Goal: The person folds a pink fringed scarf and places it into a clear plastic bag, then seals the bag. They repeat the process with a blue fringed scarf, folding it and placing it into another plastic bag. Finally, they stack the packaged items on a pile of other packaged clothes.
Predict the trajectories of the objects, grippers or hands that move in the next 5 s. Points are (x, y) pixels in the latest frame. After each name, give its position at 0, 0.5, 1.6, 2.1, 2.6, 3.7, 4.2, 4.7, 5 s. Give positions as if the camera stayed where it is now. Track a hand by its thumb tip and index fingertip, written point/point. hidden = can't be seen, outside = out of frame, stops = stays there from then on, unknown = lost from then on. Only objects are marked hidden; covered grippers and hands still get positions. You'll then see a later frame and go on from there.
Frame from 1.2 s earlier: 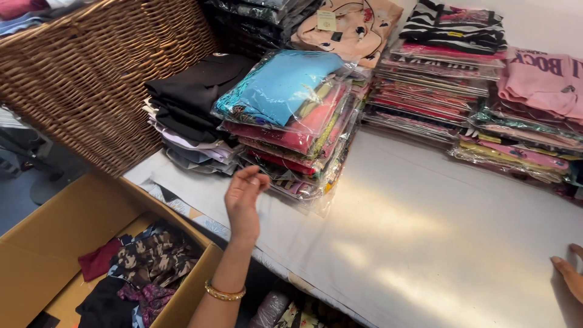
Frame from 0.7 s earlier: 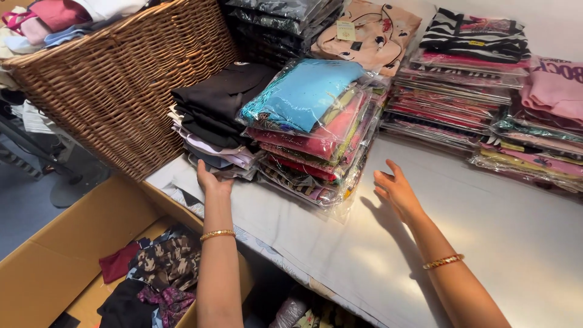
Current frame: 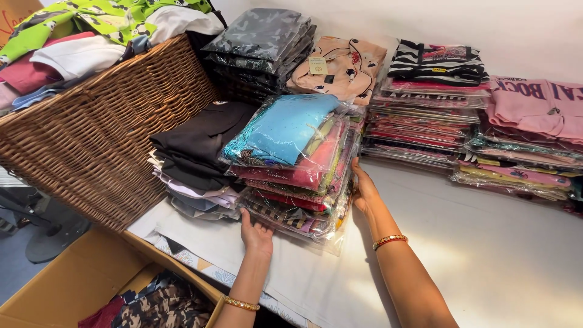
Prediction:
stack of plastic-bagged scarves: (296, 182) (304, 185) (377, 229) (381, 232) (390, 245) outside outside outside outside
bagged blue fringed scarf: (282, 129) (294, 131) (371, 175) (369, 177) (381, 185) outside outside stops
left hand: (241, 208)/(254, 206) (267, 199)/(268, 194) (288, 220)/(305, 215) (328, 197)/(337, 193) (342, 198)/(355, 194) outside outside outside (500, 248)/(495, 226)
right hand: (356, 158)/(347, 165) (351, 169)/(346, 171) (438, 207)/(431, 207) (448, 217)/(428, 208) (450, 226)/(431, 220) unknown

